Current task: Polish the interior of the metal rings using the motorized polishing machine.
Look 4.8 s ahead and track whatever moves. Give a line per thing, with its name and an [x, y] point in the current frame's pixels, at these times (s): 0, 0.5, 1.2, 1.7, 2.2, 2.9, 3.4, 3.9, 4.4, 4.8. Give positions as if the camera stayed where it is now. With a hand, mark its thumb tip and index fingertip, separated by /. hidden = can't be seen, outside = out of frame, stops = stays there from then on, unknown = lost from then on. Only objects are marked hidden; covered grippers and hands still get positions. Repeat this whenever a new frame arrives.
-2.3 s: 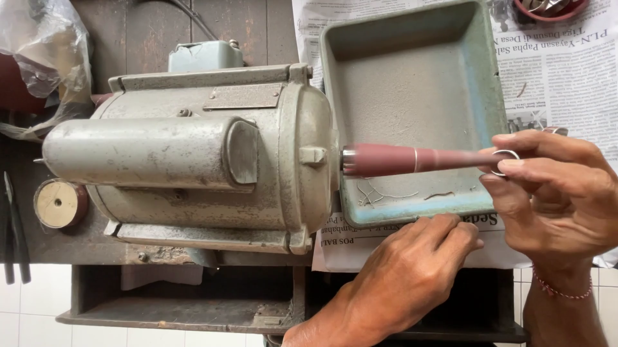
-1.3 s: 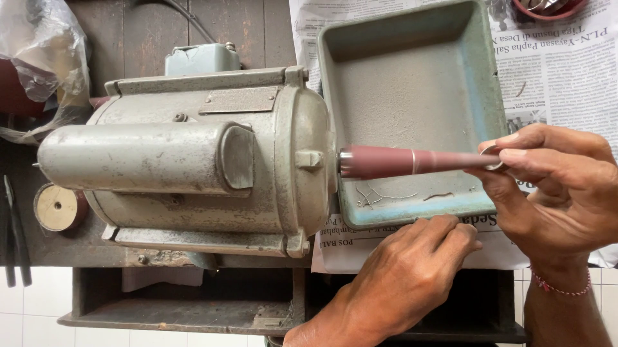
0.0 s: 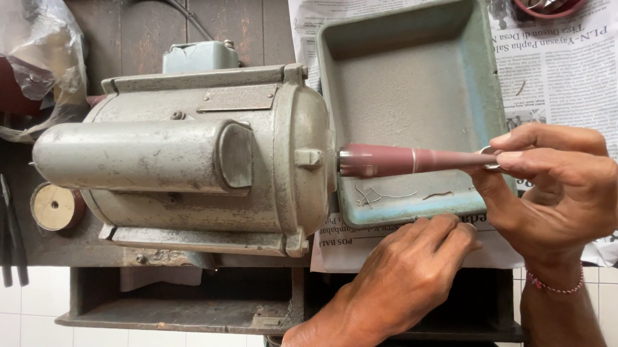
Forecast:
silver metal ring: [492, 158] [497, 161] [492, 158] [509, 190] [496, 222] [461, 223] [515, 194] [569, 164] stops
left hand: [476, 242]/[461, 248] [476, 242]/[464, 244] [475, 243]/[460, 247] [480, 243]/[479, 232] [475, 243]/[476, 222] [477, 245]/[474, 238] [484, 244]/[472, 240] [484, 246]/[471, 242] [485, 245]/[466, 255] [486, 250]/[461, 258]
right hand: [469, 156]/[509, 164] [478, 166]/[516, 164] [473, 162]/[508, 164] [496, 183]/[532, 206] [487, 217]/[505, 232] [471, 236]/[471, 227] [572, 175]/[561, 144] [584, 111]/[604, 86] outside outside

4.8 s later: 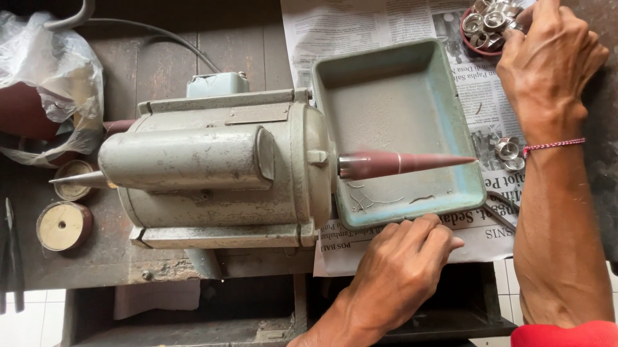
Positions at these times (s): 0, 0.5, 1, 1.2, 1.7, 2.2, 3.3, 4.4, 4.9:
silver metal ring: [517, 28] [524, 54] [509, 148] [492, 156] [461, 165] [448, 165] [447, 161] [447, 165] [443, 162]
right hand: [514, 31]/[528, 21] [520, 60]/[541, 40] [509, 167]/[528, 138] [489, 167]/[505, 146] [453, 174]/[469, 151] [444, 171]/[458, 150] [444, 162]/[458, 149] [443, 169]/[460, 150] [441, 168]/[450, 151]

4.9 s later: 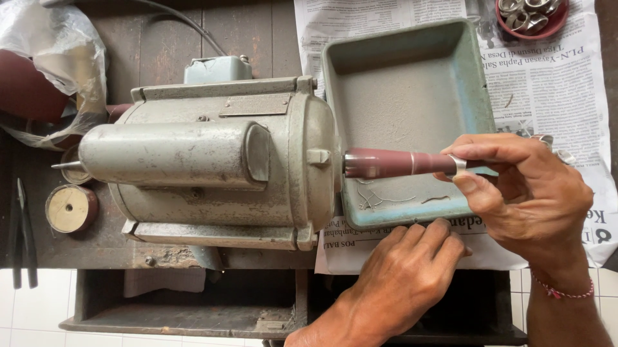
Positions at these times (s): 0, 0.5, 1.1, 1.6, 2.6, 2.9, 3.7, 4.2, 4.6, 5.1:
silver metal ring: [458, 166] [455, 168] [463, 164] [467, 167] [479, 169] [468, 171] [475, 171] [470, 167] [474, 175] [472, 170]
right hand: [455, 172]/[467, 153] [459, 170]/[464, 158] [463, 168]/[474, 151] [457, 175]/[479, 154] [470, 169]/[490, 160] [457, 173]/[485, 165] [474, 178]/[488, 162] [466, 170]/[485, 157] [468, 181]/[483, 163] [457, 180]/[486, 167]

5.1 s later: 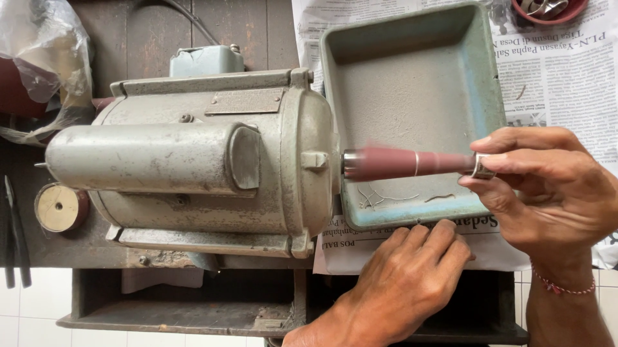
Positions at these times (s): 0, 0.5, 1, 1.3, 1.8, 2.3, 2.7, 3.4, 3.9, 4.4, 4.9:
silver metal ring: [483, 166] [481, 169] [506, 167] [490, 168] [482, 166] [478, 166] [522, 161] [485, 165] [470, 164] [464, 165] [464, 164]
left hand: [469, 243]/[449, 258] [470, 244]/[450, 259] [463, 240]/[449, 259] [465, 239]/[450, 261] [466, 244]/[451, 256] [460, 243]/[451, 260] [470, 244]/[451, 257] [456, 244]/[451, 255] stops
right hand: [466, 176]/[498, 162] [462, 175]/[497, 159] [489, 180]/[524, 157] [476, 183]/[506, 166] [467, 178]/[496, 166] [461, 175]/[496, 163] [510, 175]/[546, 150] [474, 173]/[497, 165] [459, 166]/[482, 161] [458, 161]/[475, 164] [457, 166]/[478, 159]

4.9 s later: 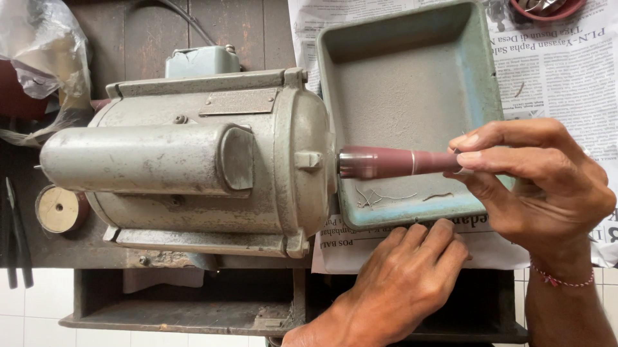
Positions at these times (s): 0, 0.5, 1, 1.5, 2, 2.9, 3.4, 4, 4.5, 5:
silver metal ring: [462, 162] [471, 158] [466, 159] [469, 161] [460, 161] [473, 164] [476, 164] [503, 167] [468, 162] [466, 168]
right hand: [455, 164]/[475, 156] [452, 186]/[478, 163] [460, 163]/[476, 166] [460, 169]/[485, 164] [452, 163]/[482, 159] [466, 164]/[486, 157] [455, 169]/[493, 161] [490, 178]/[516, 156] [457, 168]/[479, 159] [456, 172]/[483, 165]

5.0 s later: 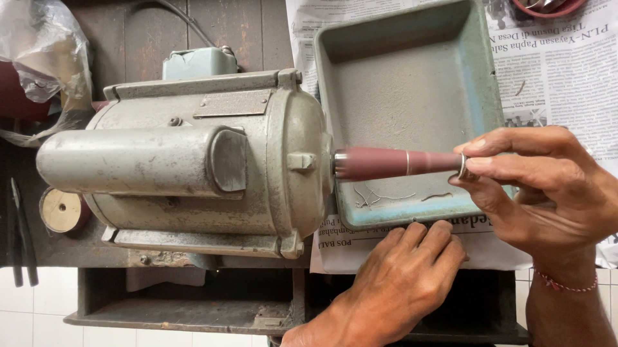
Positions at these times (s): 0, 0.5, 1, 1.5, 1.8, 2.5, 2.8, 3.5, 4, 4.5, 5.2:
silver metal ring: [466, 167] [472, 163] [511, 163] [468, 163] [463, 166] [463, 163] [464, 163] [455, 164] stops
right hand: [456, 171]/[483, 164] [460, 170]/[489, 157] [494, 176]/[524, 152] [455, 167]/[494, 158] [456, 162]/[484, 163] [454, 165]/[484, 152] [452, 163]/[472, 145] [444, 172]/[460, 145] [445, 176]/[454, 147] [441, 170]/[457, 147] [432, 172]/[454, 146]

